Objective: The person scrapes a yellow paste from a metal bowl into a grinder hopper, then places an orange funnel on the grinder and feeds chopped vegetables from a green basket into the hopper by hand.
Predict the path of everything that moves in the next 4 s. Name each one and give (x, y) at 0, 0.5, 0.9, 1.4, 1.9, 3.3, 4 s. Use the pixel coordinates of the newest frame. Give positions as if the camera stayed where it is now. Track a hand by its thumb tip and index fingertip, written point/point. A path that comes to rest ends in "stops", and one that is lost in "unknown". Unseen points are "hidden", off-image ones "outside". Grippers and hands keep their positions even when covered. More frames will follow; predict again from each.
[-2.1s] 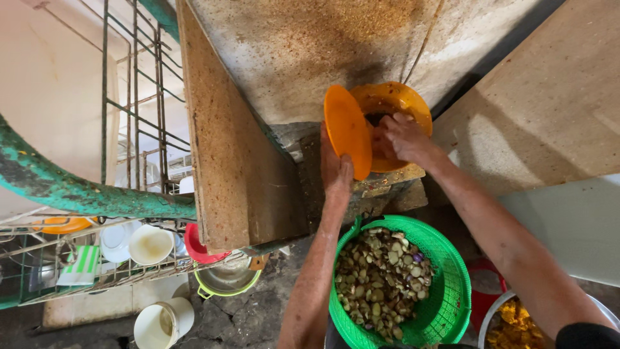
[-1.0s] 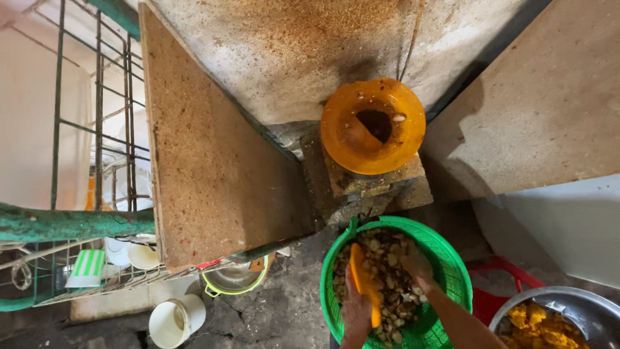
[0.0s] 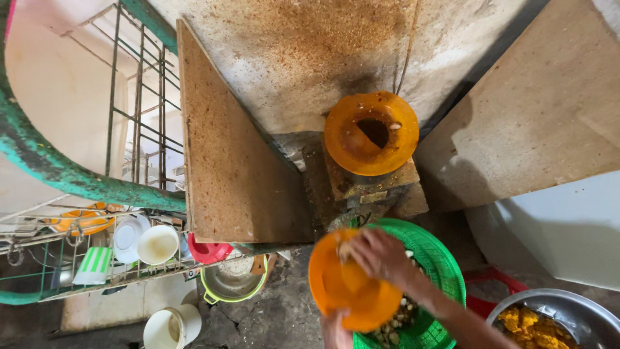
orange plastic plate: (353, 281) (347, 152) (339, 144) (338, 146) (332, 147) (324, 144) (320, 146)
handful of chopped vegetables: (353, 250) (358, 136) (365, 141) (364, 143) (362, 143) (358, 128) hidden
left hand: (351, 304)/(339, 289) (343, 171)/(333, 153) (337, 163)/(317, 142) (335, 167)/(317, 139) (327, 166)/(311, 139) (320, 161)/(304, 135) (315, 168)/(298, 140)
right hand: (355, 252)/(351, 241) (368, 129)/(365, 118) (375, 122)/(371, 116) (369, 126)/(362, 115) (386, 128)/(379, 114) (376, 153)/(364, 136) (377, 125)/(373, 116)

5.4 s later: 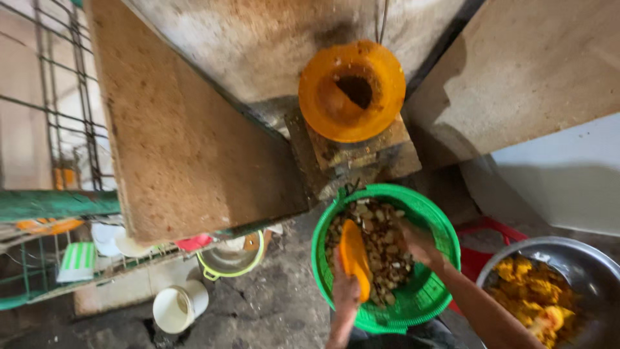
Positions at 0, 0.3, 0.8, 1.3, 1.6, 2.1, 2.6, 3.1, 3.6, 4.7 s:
orange plastic plate: (355, 260) (341, 278) (359, 265) (358, 277) (336, 206) (310, 113) (306, 117) (306, 115) (299, 121) (292, 121)
handful of chopped vegetables: hidden hidden (366, 247) (364, 274) (334, 201) (354, 102) (361, 106) (357, 104) (348, 114) hidden
left hand: (355, 273)/(335, 251) (342, 298)/(321, 269) (355, 275)/(338, 261) (350, 307)/(344, 292) (327, 241)/(320, 226) (313, 135)/(287, 108) (306, 140)/(283, 112) (305, 140)/(280, 112) (300, 143)/(277, 115) (292, 148)/(265, 123)
right hand: (393, 232)/(392, 217) (382, 212)/(378, 198) (360, 244)/(366, 233) (353, 276)/(350, 266) (332, 204)/(330, 193) (354, 82)/(355, 70) (354, 71)/(352, 74) (359, 82)/(346, 75) (358, 127)/(344, 104) (363, 87)/(358, 72)

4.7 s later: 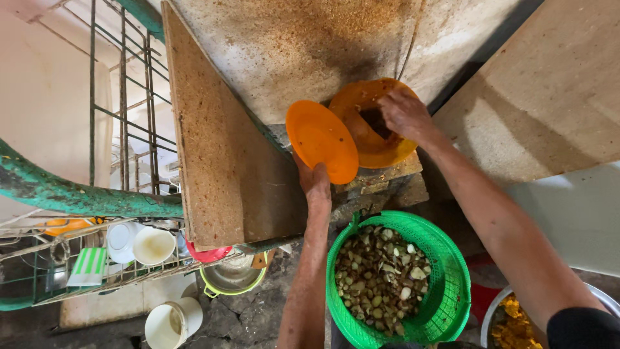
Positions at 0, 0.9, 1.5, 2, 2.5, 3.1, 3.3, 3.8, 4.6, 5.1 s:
orange plastic plate: (322, 142) (358, 263) (371, 265) (377, 279) (364, 299) (366, 175) (358, 146) (340, 147) (342, 155) (330, 155)
handful of chopped vegetables: hidden hidden hidden (387, 275) (376, 291) (374, 171) (382, 144) (380, 141) (380, 148) (371, 145)
left hand: (320, 166)/(297, 142) (357, 287)/(344, 257) (372, 289)/(361, 262) (381, 293)/(367, 266) (345, 322)/(345, 313) (347, 200)/(344, 185) (346, 168)/(339, 152) (336, 166)/(323, 145) (335, 175)/(322, 155) (325, 176)/(311, 156)
right hand: (384, 117)/(380, 104) (430, 273)/(431, 261) (415, 272)/(415, 270) (384, 277)/(386, 267) (370, 298)/(365, 286) (367, 170)/(357, 156) (369, 131)/(362, 116) (391, 120)/(385, 105) (389, 113)/(387, 106) (393, 111)/(392, 100)

